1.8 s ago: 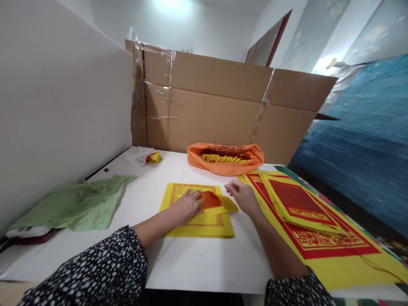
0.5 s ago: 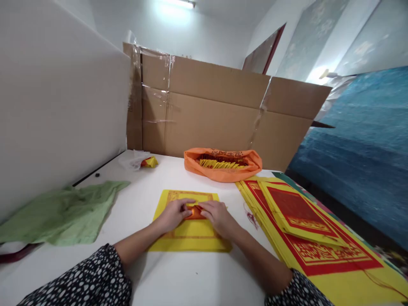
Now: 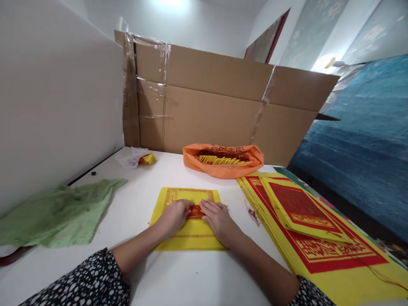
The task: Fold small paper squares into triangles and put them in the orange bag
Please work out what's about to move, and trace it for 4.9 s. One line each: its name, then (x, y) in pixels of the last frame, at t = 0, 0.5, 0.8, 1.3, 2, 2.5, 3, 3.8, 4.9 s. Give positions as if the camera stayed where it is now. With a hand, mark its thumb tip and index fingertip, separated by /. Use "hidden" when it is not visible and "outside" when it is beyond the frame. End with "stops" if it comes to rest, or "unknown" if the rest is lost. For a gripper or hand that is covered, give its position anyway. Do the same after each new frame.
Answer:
yellow and red paper square: (195, 212) (195, 211) (193, 212) (195, 208) (192, 210) (191, 205) (193, 206) (194, 205) (194, 191)
left hand: (190, 208)/(195, 207) (191, 208)/(196, 208) (191, 217)/(196, 206) (201, 206)/(200, 202) (188, 221)/(197, 209) (189, 211)/(188, 211) (191, 210)/(184, 211) (190, 208)/(184, 210) (189, 201)/(182, 180)
right hand: (202, 216)/(197, 205) (197, 221)/(198, 205) (191, 233)/(195, 206) (200, 224)/(204, 200) (199, 233)/(187, 229) (192, 214)/(193, 213) (183, 252)/(188, 221) (180, 250)/(188, 221) (189, 209)/(199, 183)

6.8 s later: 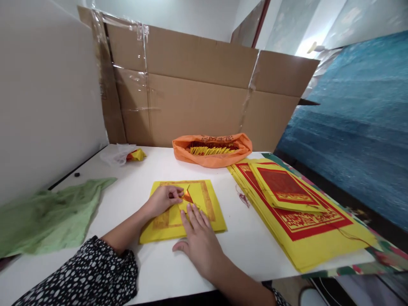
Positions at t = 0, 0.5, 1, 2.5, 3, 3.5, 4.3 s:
yellow and red paper square: (187, 199) (187, 199) (185, 200) (177, 187) (179, 185) stops
left hand: (185, 201)/(177, 202) (185, 202)/(178, 201) (182, 196)/(184, 182) (177, 182)/(186, 180) (173, 177)/(175, 177) (176, 177)/(177, 181) (178, 181)/(178, 172)
right hand: (171, 244)/(181, 211) (172, 241)/(181, 212) (186, 218)/(184, 195) (194, 187)/(190, 188) (180, 197)/(182, 193) (188, 188)/(192, 194) (186, 192)/(190, 192)

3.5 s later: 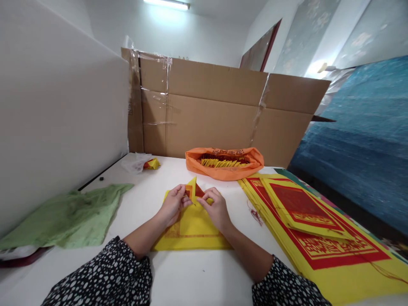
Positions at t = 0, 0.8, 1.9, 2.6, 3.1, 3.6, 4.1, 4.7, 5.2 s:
yellow and red paper square: (194, 192) (194, 195) (193, 191) (206, 160) (204, 162) (201, 160) hidden hidden hidden
yellow and red paper square: (193, 221) (193, 221) (193, 221) (193, 221) (193, 221) (193, 221) (193, 221) (198, 213) (198, 214)
left hand: (190, 186)/(190, 190) (192, 190)/(191, 181) (194, 193)/(185, 177) (192, 202)/(195, 198) (190, 210)/(197, 208) (191, 211)/(197, 208) (198, 217)/(203, 210) (200, 249)/(206, 235) (198, 232)/(195, 238)
right hand: (200, 198)/(204, 203) (198, 201)/(202, 202) (199, 198)/(203, 199) (207, 161)/(205, 160) (199, 153)/(200, 153) (197, 154)/(200, 153) (207, 165)/(207, 162) (228, 252)/(221, 233) (223, 240)/(228, 243)

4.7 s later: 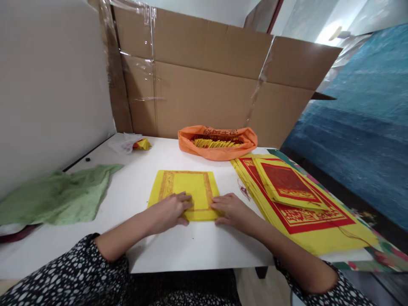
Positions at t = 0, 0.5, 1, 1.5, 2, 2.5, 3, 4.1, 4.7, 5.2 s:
left hand: (189, 223)/(194, 211) (186, 209)/(183, 214) (190, 201)/(196, 190) (190, 199)/(195, 188) unknown
right hand: (215, 224)/(209, 208) (209, 215)/(214, 217) (204, 183)/(206, 185) (204, 180)/(206, 184) (203, 178)/(205, 182) (202, 177)/(204, 181) (185, 211)/(186, 190) (181, 205)/(175, 195) (183, 193)/(181, 186) (184, 193)/(177, 192)

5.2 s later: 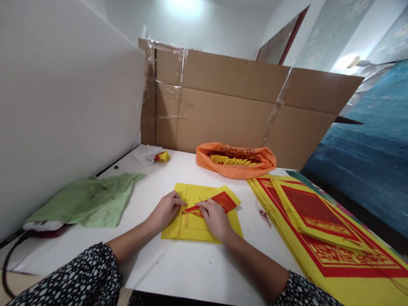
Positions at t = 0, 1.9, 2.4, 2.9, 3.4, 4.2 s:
yellow and red paper square: (207, 205) hidden (214, 202) (212, 207) (218, 204) (217, 205)
right hand: (203, 207)/(195, 206) (214, 212)/(212, 216) (226, 201)/(216, 195) (209, 212)/(209, 200) (212, 206)/(209, 200) (211, 207)/(205, 207)

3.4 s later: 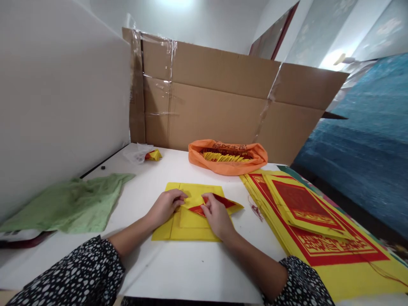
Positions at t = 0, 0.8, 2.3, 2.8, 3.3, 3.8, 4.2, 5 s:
yellow and red paper square: (210, 203) (209, 204) (210, 194) (204, 198) (199, 204) (200, 204) (200, 204) (197, 204)
left hand: (181, 201)/(186, 201) (183, 205)/(187, 210) (197, 197)/(206, 190) (198, 198)/(198, 198) (192, 201)/(199, 201) (190, 202)/(199, 199) (195, 201)/(199, 198) (189, 212)/(199, 200)
right hand: (204, 205)/(201, 199) (204, 206)/(198, 206) (222, 198)/(219, 199) (211, 193)/(205, 194) (207, 210)/(202, 199) (207, 208)/(202, 198) (206, 206)/(201, 197) (207, 230)/(201, 207)

